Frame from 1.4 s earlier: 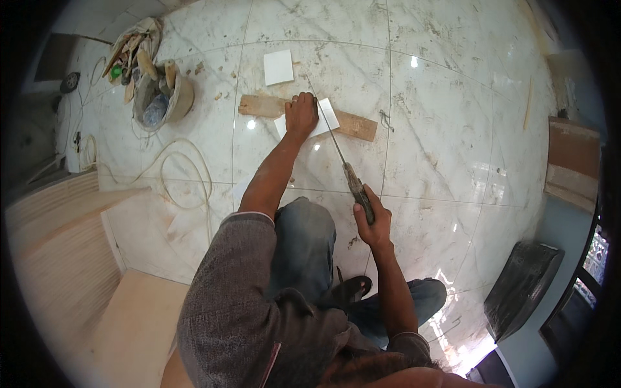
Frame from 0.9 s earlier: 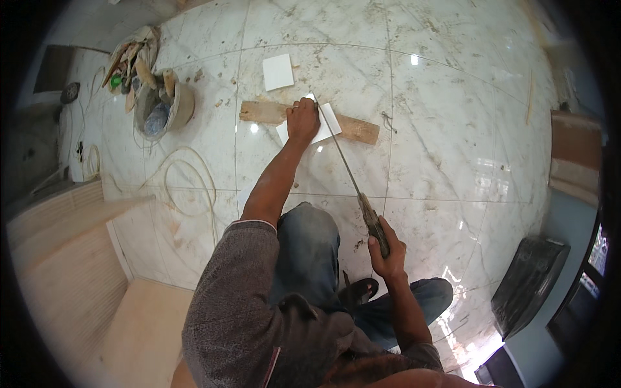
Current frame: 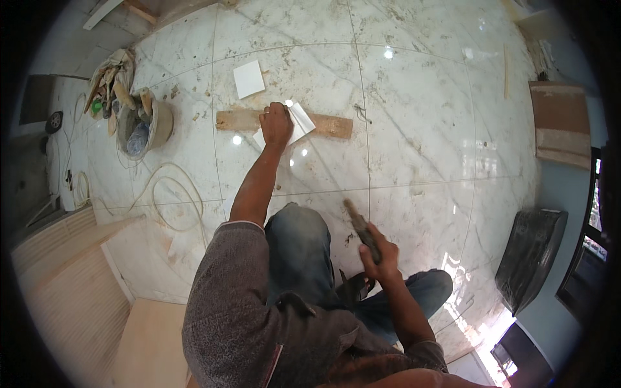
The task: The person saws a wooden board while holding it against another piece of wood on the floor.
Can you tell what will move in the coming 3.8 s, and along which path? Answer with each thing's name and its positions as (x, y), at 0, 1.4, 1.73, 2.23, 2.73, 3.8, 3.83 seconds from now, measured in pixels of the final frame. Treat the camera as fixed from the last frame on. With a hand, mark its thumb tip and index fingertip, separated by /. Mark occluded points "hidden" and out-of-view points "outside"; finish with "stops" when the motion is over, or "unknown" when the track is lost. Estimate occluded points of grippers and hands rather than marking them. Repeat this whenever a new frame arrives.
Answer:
hand saw with dark handle: (343, 191) (335, 186) (330, 191) (321, 176) (307, 144) (315, 163) (311, 149)
right hand: (361, 246)/(370, 222) (350, 231)/(358, 208) (344, 242)/(353, 219) (336, 232)/(346, 208) (325, 210)/(334, 188) (331, 225)/(340, 201) (326, 216)/(336, 193)

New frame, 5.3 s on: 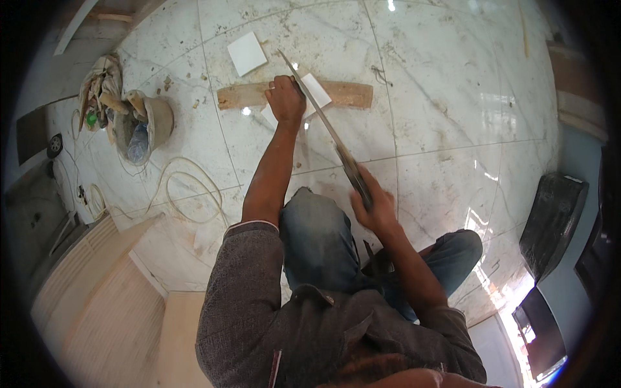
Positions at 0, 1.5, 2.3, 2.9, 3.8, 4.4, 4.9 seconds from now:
hand saw with dark handle: (332, 133) (352, 159) (369, 151) (359, 151) (356, 139) (357, 149) (341, 120)
left hand: (294, 81)/(290, 83) (302, 78)/(296, 78) (298, 72)/(293, 75) (299, 74)/(293, 77) (292, 72)/(287, 77) (293, 76)/(288, 79) (292, 69)/(287, 74)
right hand: (358, 201)/(366, 175) (379, 218)/(386, 193) (396, 210)/(404, 187) (383, 199)/(389, 174) (376, 201)/(384, 177) (382, 203)/(388, 176) (376, 183)/(381, 155)

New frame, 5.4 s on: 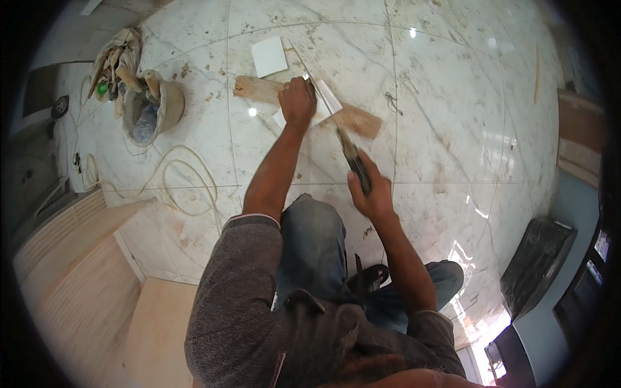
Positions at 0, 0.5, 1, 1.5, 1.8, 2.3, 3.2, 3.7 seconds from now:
hand saw with dark handle: (336, 123) (349, 163) (364, 191) (348, 151) (362, 192) (342, 145) (337, 141) (349, 190)
right hand: (358, 187)/(366, 165) (363, 214)/(374, 190) (375, 242)/(388, 215) (367, 216)/(377, 192) (370, 243)/(382, 218) (358, 216)/(370, 189) (348, 212)/(362, 184) (358, 245)/(371, 220)

